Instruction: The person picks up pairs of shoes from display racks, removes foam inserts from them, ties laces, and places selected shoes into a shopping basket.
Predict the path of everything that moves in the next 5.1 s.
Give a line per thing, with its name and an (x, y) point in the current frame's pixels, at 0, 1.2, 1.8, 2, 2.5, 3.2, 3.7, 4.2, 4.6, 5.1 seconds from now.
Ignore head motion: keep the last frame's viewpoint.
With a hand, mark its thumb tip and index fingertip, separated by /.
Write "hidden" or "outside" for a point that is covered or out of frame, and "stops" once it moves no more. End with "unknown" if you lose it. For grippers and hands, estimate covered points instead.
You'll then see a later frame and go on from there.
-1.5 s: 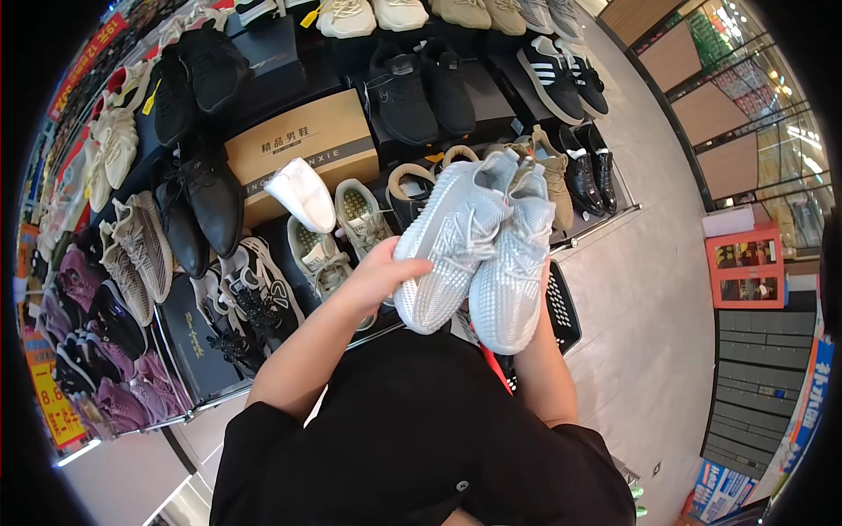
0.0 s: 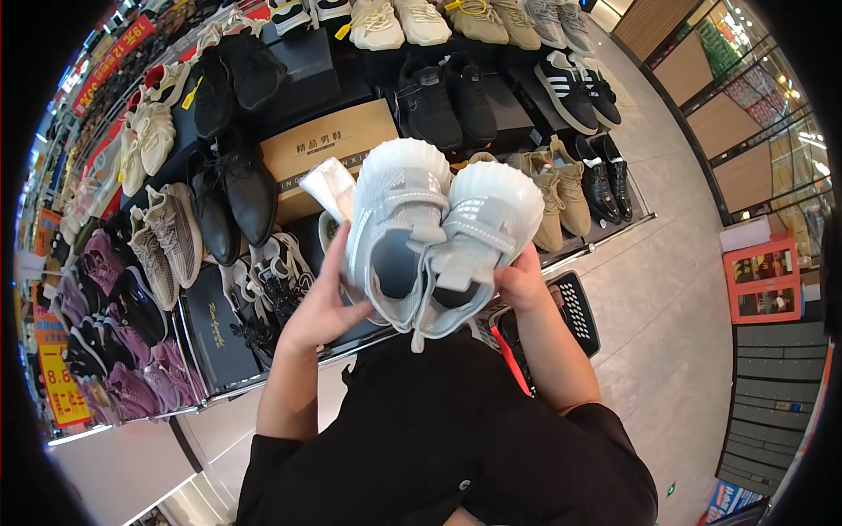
light gray knit sneaker: (395, 230) (402, 241) (389, 253) (393, 244) (395, 250) (407, 208) (385, 203) (386, 220) (399, 237) (357, 235)
light gray knit sneaker: (479, 243) (486, 256) (495, 277) (507, 261) (509, 261) (448, 301) (460, 250) (449, 242) (444, 248) (442, 234)
left hand: (378, 305)/(352, 227) (383, 288)/(366, 247) (378, 233)/(378, 195) (366, 239)/(359, 185) (314, 244)/(369, 179) (390, 199)/(399, 165) (362, 165)/(365, 137) (369, 225)/(377, 193) (387, 252)/(401, 230) (349, 243)/(349, 225)
right hand: (495, 270)/(478, 219) (483, 285)/(498, 233) (501, 293)/(511, 295) (512, 276)/(531, 278) (506, 260)/(540, 271) (434, 290)/(450, 253) (463, 268)/(470, 267) (460, 274)/(448, 269) (448, 286)/(430, 288) (468, 238)/(462, 195)

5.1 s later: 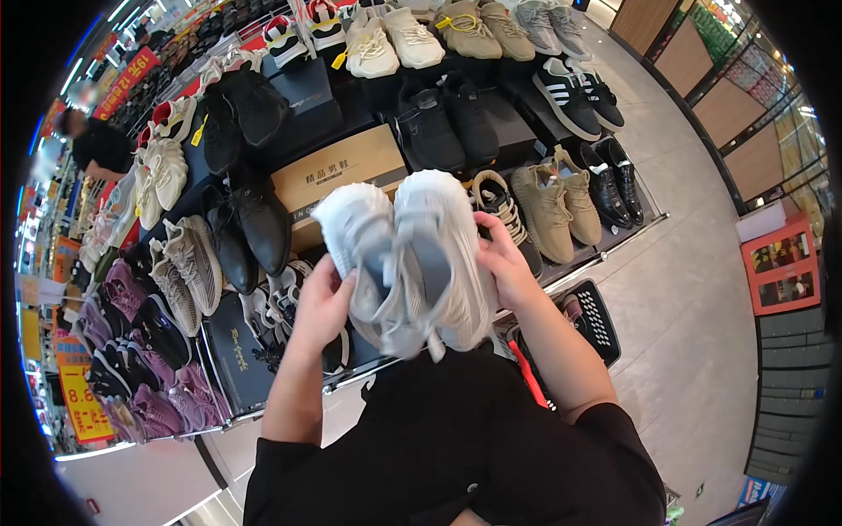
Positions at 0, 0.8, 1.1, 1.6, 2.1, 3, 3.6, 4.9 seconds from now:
light gray knit sneaker: (366, 263) (386, 279) (386, 279) (386, 279) (386, 279) (386, 282) (381, 284) (390, 288)
light gray knit sneaker: (443, 260) (440, 275) (441, 274) (438, 274) (442, 283) (442, 283) (442, 283) (450, 252)
white foam shoe insert: (336, 217) (336, 217) (336, 220) (329, 221) (255, 225) (455, 257) (383, 236) hidden
left hand: (358, 272)/(357, 255) (344, 240)/(312, 229) (341, 235)/(338, 222) (354, 240)/(336, 205) (268, 203)/(268, 203) (399, 273)/(395, 248) (375, 300)/(387, 286) (374, 328)/(368, 307)
right hand: (471, 261)/(465, 218) (458, 264)/(469, 242) (466, 274)/(480, 246) (471, 282)/(481, 251) (489, 280)/(499, 248) (487, 243)/(497, 226) (427, 234)/(453, 199) (423, 292)/(419, 284)

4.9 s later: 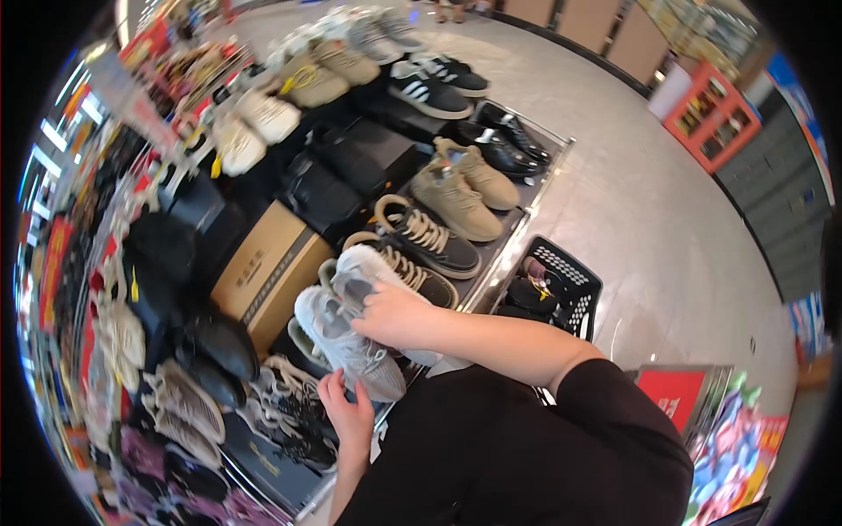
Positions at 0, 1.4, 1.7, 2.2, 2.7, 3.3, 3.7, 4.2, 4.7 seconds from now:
light gray knit sneaker: (347, 345) (567, 290) (562, 289) (575, 240) stops
light gray knit sneaker: (378, 289) (579, 264) (565, 272) (577, 230) stops
black shopping basket with red handle: (547, 292) (547, 292) (547, 292) (547, 292) (544, 308) (552, 291) (562, 277) (566, 262) (562, 249)
left hand: (356, 385)/(340, 369) (480, 344)/(483, 328) (486, 353)/(488, 335) (477, 364)/(477, 352) (450, 386)/(451, 374) (446, 358)/(438, 340) (419, 280)/(380, 285) (434, 272)/(385, 280) (435, 285)/(385, 281)
right hand: (376, 334)/(369, 329) (593, 279)/(596, 283) (592, 283)/(592, 284) (560, 340)/(558, 336) (532, 360)/(533, 352) (548, 334)/(548, 326) (560, 312)/(560, 302) (565, 287)/(565, 276) (447, 257)/(446, 220)

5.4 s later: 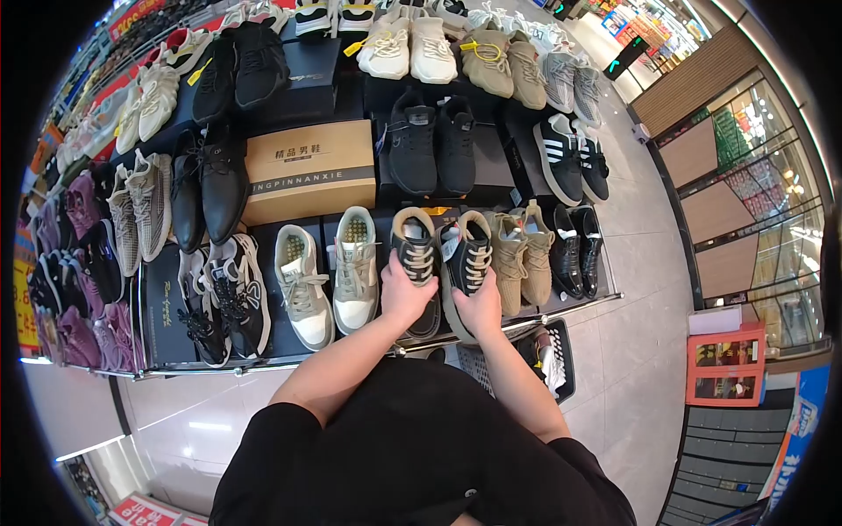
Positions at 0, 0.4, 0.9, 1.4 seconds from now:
black high-top sneaker with beige laces: (416, 270) (412, 285) (397, 272) (408, 263)
left hand: (435, 282)/(391, 250) (415, 293)/(397, 268) (385, 288)/(385, 264) (403, 293)/(396, 267)
right hand: (456, 290)/(487, 265) (480, 302)/(503, 277) (486, 295)/(492, 267) (495, 289)/(493, 262)

